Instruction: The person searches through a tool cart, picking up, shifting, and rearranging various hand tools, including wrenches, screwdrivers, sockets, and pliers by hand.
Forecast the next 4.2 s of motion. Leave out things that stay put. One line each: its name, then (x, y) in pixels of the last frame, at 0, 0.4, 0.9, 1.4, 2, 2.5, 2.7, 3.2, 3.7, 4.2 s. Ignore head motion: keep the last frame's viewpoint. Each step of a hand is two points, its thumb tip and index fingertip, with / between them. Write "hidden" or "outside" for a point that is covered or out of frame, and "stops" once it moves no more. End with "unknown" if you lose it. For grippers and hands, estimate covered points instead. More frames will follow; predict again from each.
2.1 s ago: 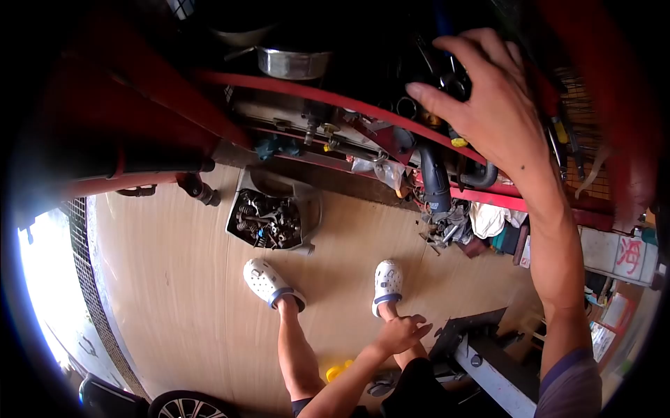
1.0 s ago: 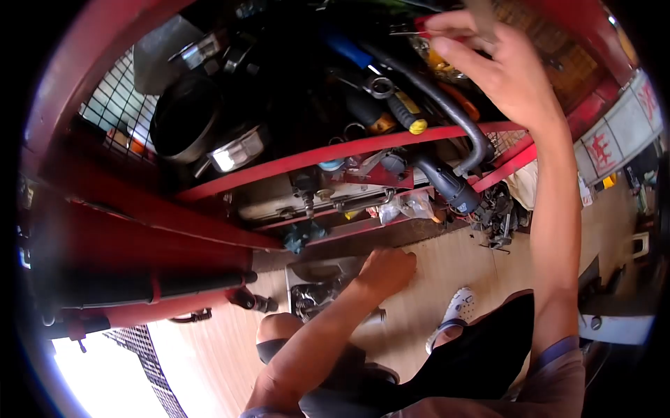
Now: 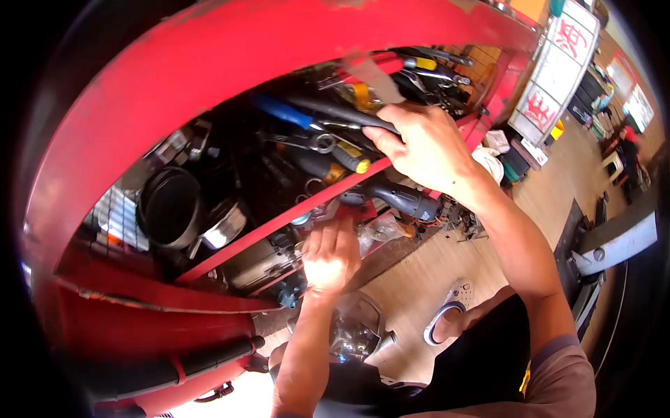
curved black hose: (361, 119) (443, 82) (451, 66) (460, 58) (469, 61) (451, 63) stops
orange and black screwdriver: (388, 130) (388, 130) (388, 130) (388, 130) (388, 130) (381, 126) (378, 125) (389, 95) (401, 99) (415, 101)
left hand: (348, 235)/(348, 217) (355, 223)/(353, 211) stops
right hand: (372, 133)/(387, 130) (455, 100)/(459, 104) (457, 78)/(462, 69) (460, 65)/(470, 61) (467, 68)/(474, 50) (369, 136)/(381, 117) (370, 134)/(372, 109) (394, 101)/(387, 71) (410, 105)/(400, 78) (431, 99)/(426, 83)

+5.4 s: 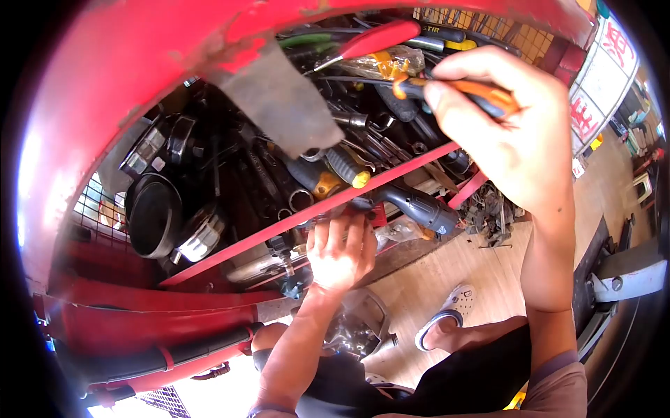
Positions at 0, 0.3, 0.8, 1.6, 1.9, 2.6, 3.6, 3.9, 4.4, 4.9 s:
orange and black screwdriver: (461, 92) (504, 87) (525, 92) hidden hidden hidden (435, 34) stops
red-handled pliers: (377, 40) (377, 40) (377, 40) (377, 40) (377, 40) (377, 40) (377, 40) (377, 40) (377, 40) (360, 46)
large grey oil filter cup wrench: (154, 216) (154, 216) (154, 216) (154, 216) (154, 216) (154, 216) (140, 228) (135, 232) (141, 227) (146, 228)
right hand: (439, 88)/(441, 72) (525, 61)/(517, 53) (503, 73)/(529, 62) (319, 102)/(333, 53) (308, 178)/(307, 109) (286, 193)/(272, 128) (179, 226)/(192, 187) (175, 233)/(189, 191) (189, 250)/(176, 205) (254, 119)/(256, 86)

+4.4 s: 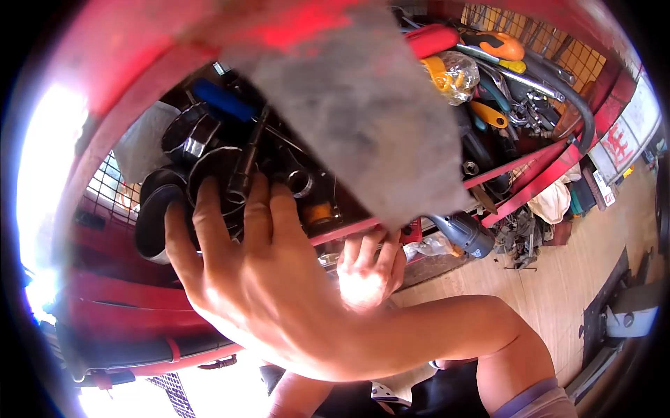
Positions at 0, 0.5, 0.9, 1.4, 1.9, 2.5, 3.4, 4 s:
red-handled pliers: (427, 41) (409, 48) (396, 53) (383, 58) hidden hidden (478, 69) (478, 69)
right hand: (209, 258)/(198, 207) (296, 120)/(300, 81) (368, 84)/(354, 54) (386, 58)/(375, 40) outside (373, 81)/(364, 74) (314, 95)/(313, 77) (306, 79)/(316, 71)

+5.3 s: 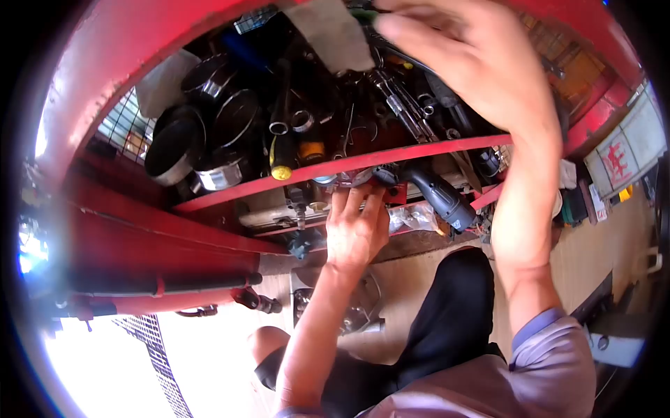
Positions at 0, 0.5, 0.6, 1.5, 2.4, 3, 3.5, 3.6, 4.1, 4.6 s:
chrome socket extension bar: (403, 107) (403, 107) (403, 107) (403, 107) hidden hidden (390, 72) (390, 49) (412, 41) (399, 47)
left hand: (376, 206)/(381, 188) (394, 209)/(391, 193) (399, 224)/(392, 210) (363, 319)/(362, 319) (360, 324)/(367, 307) (364, 329)/(374, 314) (369, 313)/(372, 303) (372, 311)/(371, 299) (363, 294)/(360, 290) (367, 289)/(364, 282)
right hand: (388, 26)/(388, 14) (528, 107)/(520, 85) (524, 104)/(517, 84) (404, 120)/(403, 72) (413, 97)/(407, 79) (417, 103)/(411, 88) (403, 71)/(402, 65) (400, 51)/(392, 47) (401, 54)/(399, 39) (403, 60)/(400, 43)

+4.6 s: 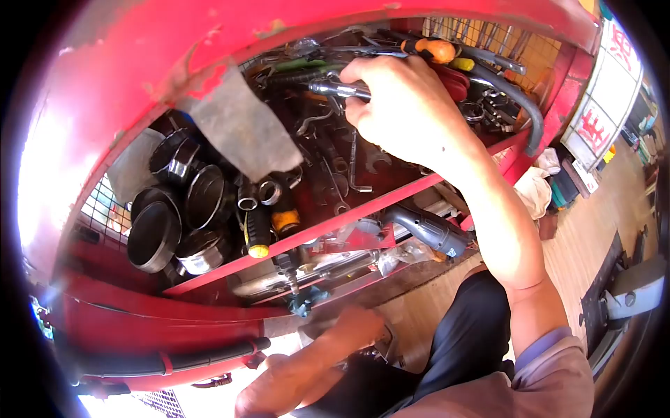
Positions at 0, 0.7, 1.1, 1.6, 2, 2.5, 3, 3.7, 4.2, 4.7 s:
blue-handled tool: (204, 120) (204, 120) (204, 120) (204, 120) (201, 123) (232, 75) (251, 94) (251, 94) (251, 94) hidden
yellow and black screwdriver: (256, 232) (256, 232) (256, 232) (248, 236) (274, 218) (310, 151) hidden hidden hidden hidden
large black screwdriver with orange cap: (283, 213) (283, 213) (283, 213) (280, 217) (285, 193) (293, 162) (302, 149) (309, 145) (309, 160) (299, 179)
left hand: (376, 333)/(372, 327) (379, 330)/(375, 319) (388, 346)/(383, 338) (386, 358)/(388, 346) (380, 363)/(382, 351) (382, 365)/(385, 354) (376, 350)/(372, 337) (380, 340)/(374, 324) (376, 340)/(373, 328) (371, 336)/(370, 328)
right hand: (358, 104)/(352, 86) (337, 125)/(339, 99) (309, 183)/(262, 170) (300, 203)/(250, 215) (303, 201)/(263, 207) (317, 165)/(272, 153) (332, 161)/(300, 133) (338, 163)/(310, 125) (347, 164)/(290, 148) (232, 212)/(201, 204)

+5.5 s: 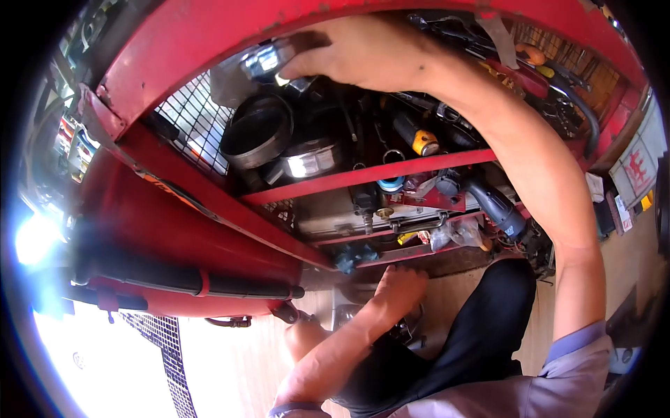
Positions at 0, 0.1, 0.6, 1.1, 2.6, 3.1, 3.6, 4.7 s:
dark steel oil filter cup wrench: (268, 60) (256, 72) (246, 112) (258, 128) stops
right hand: (286, 72)/(283, 51) (277, 77)/(270, 57) (251, 125)/(240, 99) (308, 180)/(312, 153) (351, 114)/(347, 110) (364, 117)/(357, 110) (383, 87)/(380, 77) (355, 142)/(349, 135)

